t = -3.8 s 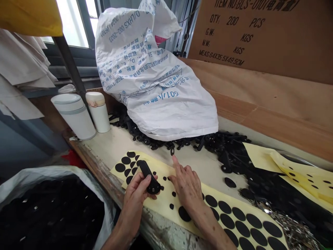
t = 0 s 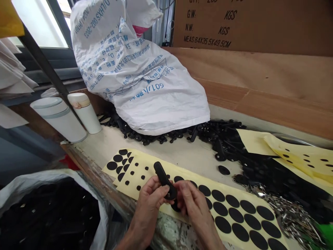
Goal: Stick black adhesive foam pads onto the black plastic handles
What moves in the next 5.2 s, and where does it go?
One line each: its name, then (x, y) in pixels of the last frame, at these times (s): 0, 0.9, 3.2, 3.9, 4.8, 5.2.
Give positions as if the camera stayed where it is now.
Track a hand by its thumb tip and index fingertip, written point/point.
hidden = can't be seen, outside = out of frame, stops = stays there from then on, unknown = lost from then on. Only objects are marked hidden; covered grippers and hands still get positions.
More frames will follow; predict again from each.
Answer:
black plastic handle: hidden hidden hidden (186, 132) (201, 198) (178, 180)
black foam ring pad: hidden (177, 206) hidden (209, 175) (228, 161) (189, 194)
left hand: (168, 183)/(170, 179) (135, 201)/(138, 189) unknown
right hand: (182, 181)/(175, 187) (184, 195)/(182, 193) unknown

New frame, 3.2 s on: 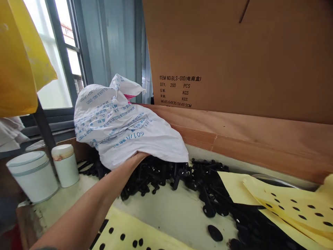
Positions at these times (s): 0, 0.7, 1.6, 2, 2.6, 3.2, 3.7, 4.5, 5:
black plastic handle: hidden (167, 181) outside outside outside outside outside outside outside
black foam ring pad: hidden (186, 248) (200, 223) outside outside outside outside outside outside

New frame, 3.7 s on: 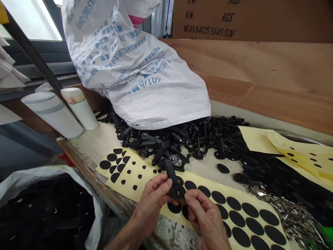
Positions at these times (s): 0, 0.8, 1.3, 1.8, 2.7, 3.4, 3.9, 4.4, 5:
black plastic handle: (172, 177) (173, 181) (168, 186) hidden hidden hidden hidden hidden hidden
black foam ring pad: (177, 192) (179, 195) (173, 202) hidden hidden hidden hidden hidden hidden
black plastic handle: (159, 154) (159, 154) (159, 154) (159, 154) (159, 154) (159, 154) (161, 161) (191, 204) (178, 178)
black foam ring pad: (174, 206) (174, 206) (174, 206) (174, 206) (174, 216) (187, 199) (211, 174) (204, 172) (218, 184)
left hand: (172, 180)/(176, 179) (179, 190)/(179, 180) (175, 188)/(175, 184) (114, 216)/(118, 200) (164, 221)/(169, 211) (183, 200)/(181, 206) (161, 166)/(166, 156) (183, 180)/(189, 182) (182, 178)/(184, 174)
right hand: (185, 190)/(185, 202) (191, 196)/(187, 200) (177, 190)/(176, 198) (180, 204)/(179, 208) (185, 216)/(186, 222) unknown

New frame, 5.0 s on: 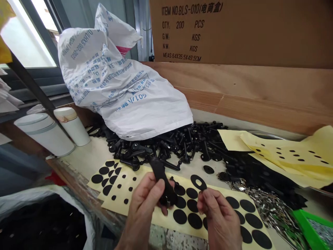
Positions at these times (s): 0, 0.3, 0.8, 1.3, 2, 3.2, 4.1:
black plastic handle: (162, 181) (169, 194) (173, 181) (172, 182) (173, 185) stops
black foam ring pad: (198, 183) (187, 194) (182, 197) (181, 205) (180, 199) stops
left hand: (164, 179)/(168, 177) (178, 190)/(179, 189) (174, 178)/(177, 178) (174, 181)/(177, 181) (176, 183)/(178, 183) (172, 182)/(177, 184) (181, 192)/(177, 186)
right hand: (204, 190)/(202, 196) (195, 195)/(193, 202) (190, 197)/(190, 210) (189, 200)/(190, 214) (187, 197)/(186, 210) (185, 195)/(185, 209) (191, 199)/(185, 203)

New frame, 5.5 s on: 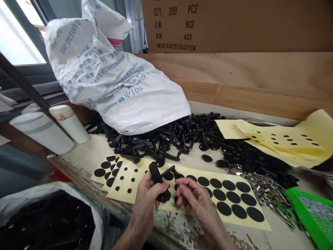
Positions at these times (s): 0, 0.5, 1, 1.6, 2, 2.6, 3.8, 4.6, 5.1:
black plastic handle: (168, 172) (168, 172) (168, 172) (168, 172) (168, 172) (178, 170) (167, 174) stops
black foam ring pad: hidden (179, 189) (179, 189) (179, 187) (183, 186) hidden (175, 186) stops
left hand: (168, 180)/(166, 178) (120, 215)/(122, 202) (185, 214)/(181, 188) (174, 185)/(175, 192) (178, 186)/(177, 193) (177, 181)/(172, 168) (170, 175)/(173, 172) stops
right hand: (180, 182)/(175, 183) (186, 190)/(183, 188) (184, 188)/(183, 192) (191, 182)/(188, 177) (188, 185)/(189, 191) (200, 176)/(205, 164) (182, 184)/(185, 196) (180, 183)/(182, 195) (180, 183)/(181, 194)

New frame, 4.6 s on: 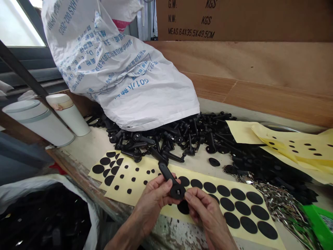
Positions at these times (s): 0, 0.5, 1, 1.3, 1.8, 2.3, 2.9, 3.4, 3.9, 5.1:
black plastic handle: (170, 179) (169, 178) (169, 178) (169, 178) (170, 179) (171, 182) (174, 183) (155, 207) hidden hidden
black foam ring pad: (177, 192) (178, 191) (178, 191) (178, 191) (179, 191) (180, 194) (180, 196) (154, 232) hidden hidden
black foam ring pad: (184, 206) (184, 206) (184, 206) (184, 206) (184, 206) (184, 206) (184, 206) (184, 206) (184, 206) (173, 186)
left hand: (173, 179)/(176, 176) (174, 179)/(177, 175) (174, 179)/(177, 175) (174, 179)/(177, 175) (178, 188)/(176, 176) (179, 189)/(176, 178) (178, 185)/(183, 183) (155, 205)/(158, 197) unknown
right hand: (185, 190)/(187, 203) (185, 189)/(185, 201) (186, 189)/(186, 201) (185, 189)/(186, 200) (185, 188)/(187, 201) (188, 191)/(185, 193) (189, 187)/(182, 191) (179, 203)/(178, 208) (181, 184)/(176, 178) (179, 188)/(180, 192)

